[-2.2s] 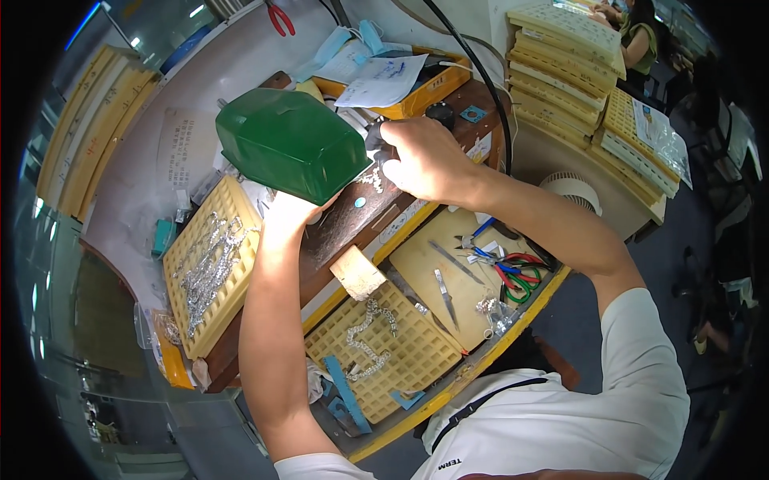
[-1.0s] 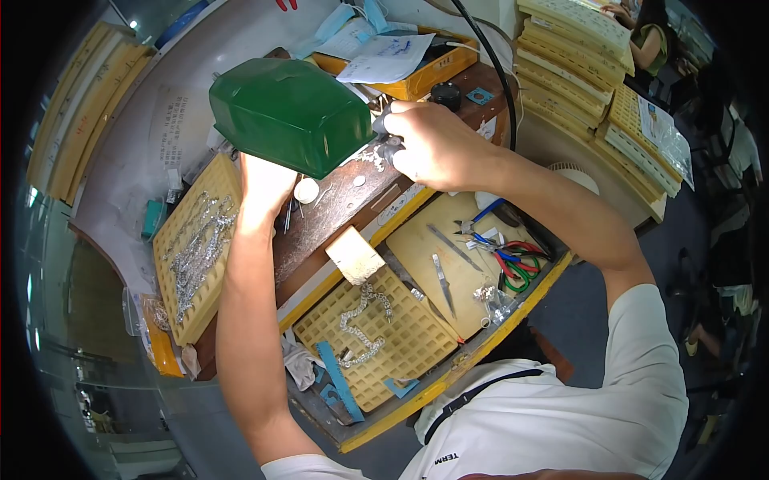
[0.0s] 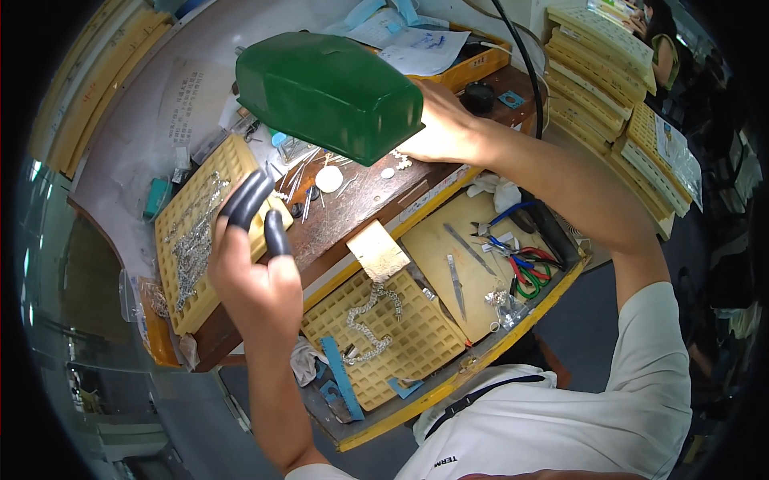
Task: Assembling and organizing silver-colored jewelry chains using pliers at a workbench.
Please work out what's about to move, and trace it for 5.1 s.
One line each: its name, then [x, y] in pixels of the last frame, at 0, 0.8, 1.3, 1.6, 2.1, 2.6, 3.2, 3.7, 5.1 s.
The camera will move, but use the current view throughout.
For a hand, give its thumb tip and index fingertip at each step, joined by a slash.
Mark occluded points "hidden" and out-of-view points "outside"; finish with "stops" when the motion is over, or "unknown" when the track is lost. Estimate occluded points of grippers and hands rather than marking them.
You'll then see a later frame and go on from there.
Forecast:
left hand: [265, 231]/[261, 197] [274, 428]/[262, 415] [331, 415]/[322, 399] [370, 398]/[365, 377] [399, 403]/[397, 396] [382, 387]/[383, 377] [221, 347]/[218, 342] [160, 372]/[149, 351] [113, 239]/[106, 227]
right hand: [380, 128]/[382, 122] [460, 111]/[458, 107] [520, 143]/[503, 120] [527, 194]/[517, 173] [549, 227]/[534, 214] [537, 317]/[536, 307] [481, 200]/[490, 184] [430, 206]/[421, 192] [406, 258]/[373, 240]

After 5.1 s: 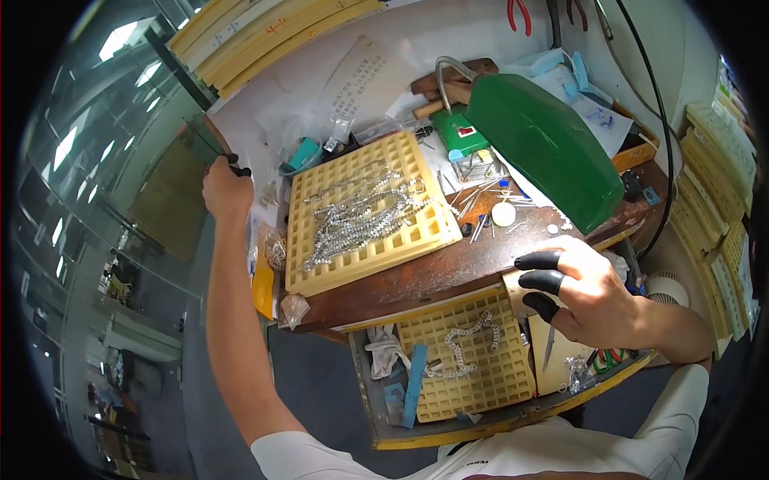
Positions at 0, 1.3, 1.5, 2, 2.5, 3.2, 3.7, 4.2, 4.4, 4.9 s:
left hand: [240, 176]/[236, 161] [240, 278]/[235, 272] [241, 276]/[235, 267] [264, 294]/[260, 286] [273, 272]/[270, 258] [279, 253]/[272, 244] [275, 246]/[270, 239] [280, 243]/[279, 238] [285, 231]/[283, 226] [280, 228]/[285, 210]
right hand: [545, 305]/[531, 282] [556, 313]/[549, 296] [557, 313]/[549, 295] [542, 318]/[533, 302] [489, 243]/[481, 226] [435, 196]/[437, 180] [435, 191]/[429, 178] [446, 177]/[451, 166] [431, 186]/[442, 174] [404, 150]/[423, 157]

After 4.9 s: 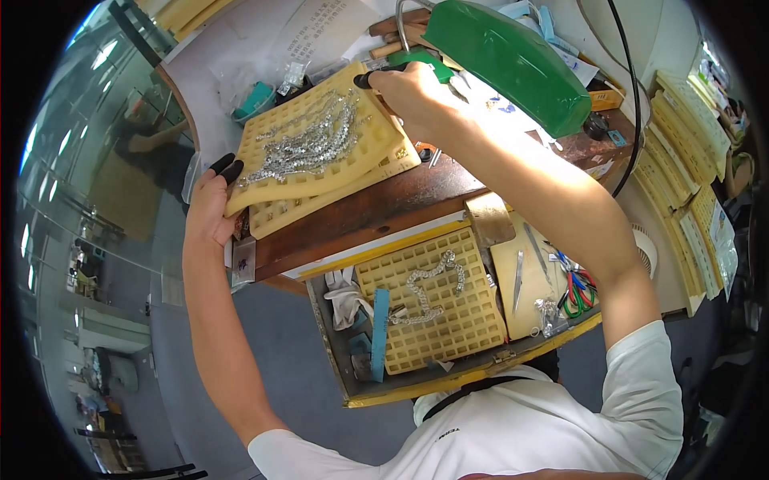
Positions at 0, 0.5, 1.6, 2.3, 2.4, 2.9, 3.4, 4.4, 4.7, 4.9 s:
yellow grid tray with a pile of silver chains: [309, 142] [296, 121] [224, 153] [337, 190] [344, 193] [341, 189] [336, 184] [336, 194] stops
small clear bag of silver parts: [292, 78] [292, 78] [292, 78] [292, 78] [292, 78] [292, 78] [292, 78] [292, 78] [276, 73] [258, 81]
left hand: [230, 174]/[235, 157] [198, 158]/[208, 143] [112, 235]/[121, 208] [213, 237]/[225, 213] [236, 251]/[236, 222] [247, 262]/[240, 218] [246, 251]/[236, 210] [263, 244]/[248, 212] stops
right hand: [359, 82]/[379, 91] [365, 45]/[356, 52] [315, 33]/[302, 50] [396, 105]/[410, 101] [412, 115]/[423, 116] [424, 116]/[430, 118] [416, 107]/[423, 110] [308, 109]/[310, 96] [295, 89]/[296, 74] [276, 87]/[276, 73]

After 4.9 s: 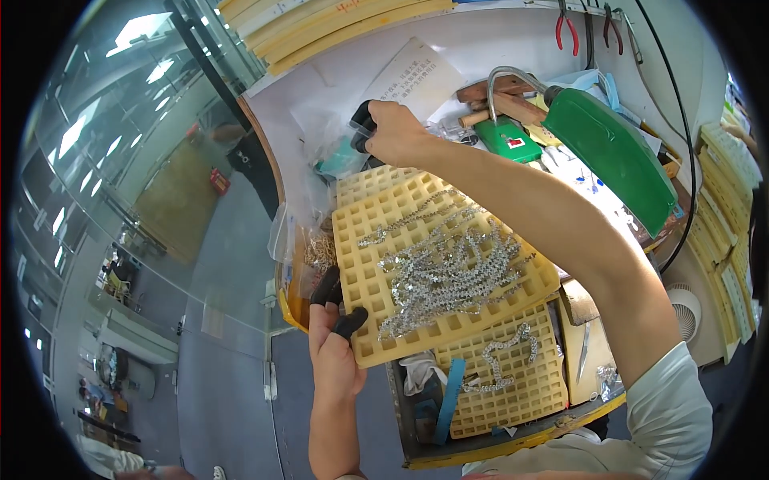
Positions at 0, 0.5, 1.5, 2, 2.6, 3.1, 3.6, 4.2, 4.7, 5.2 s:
yellow grid tray with a pile of silver chains: [442, 266] [442, 260] [440, 257] [403, 263] [415, 239] [405, 228] [430, 283] [513, 404] [632, 419] [746, 311]
small clear bag of silver parts: [350, 136] [347, 131] [374, 129] [394, 140] [394, 140] [394, 140] [394, 140] [394, 140] hidden hidden
left hand: [360, 317]/[341, 276] [347, 295]/[338, 262] [352, 294]/[344, 262] [334, 294]/[327, 264] [312, 270]/[316, 250] [314, 256]/[317, 236] [304, 317]/[307, 280] [351, 440]/[365, 416] [526, 460]/[532, 442] [722, 322]/[724, 290]
right hand: [369, 146]/[367, 129] [357, 146]/[351, 127] [384, 114]/[397, 102] [436, 230]/[440, 214] [492, 221]/[505, 200] [484, 185]/[485, 194] [531, 222]/[522, 222] [613, 357]/[607, 342] [690, 388]/[687, 374] unknown

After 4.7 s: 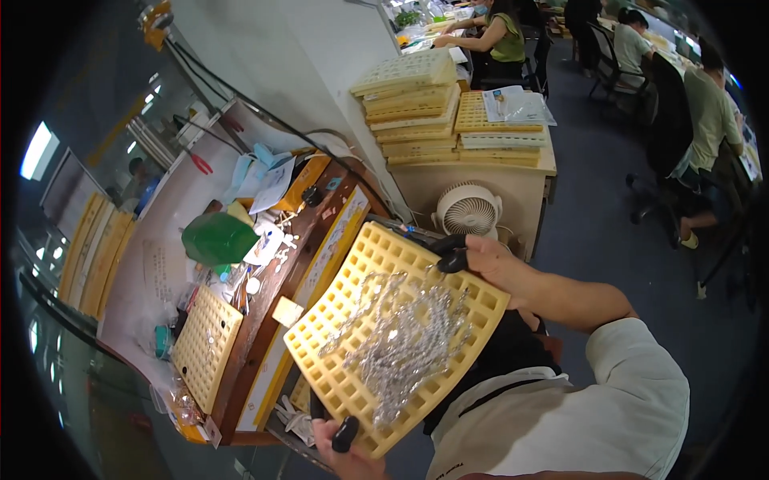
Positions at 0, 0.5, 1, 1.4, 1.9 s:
yellow grid tray with a pile of silver chains: [399, 336] [449, 153] [407, 60] [404, 60] [398, 68]
left hand: [340, 425]/[338, 412] [393, 205]/[382, 186] [391, 66]/[379, 64] [401, 63]/[384, 67] [404, 69]/[393, 70]
right hand: [447, 260]/[436, 256] [489, 103]/[479, 103] [432, 34]/[427, 34] [414, 34]/[413, 34] [413, 47]/[412, 43]

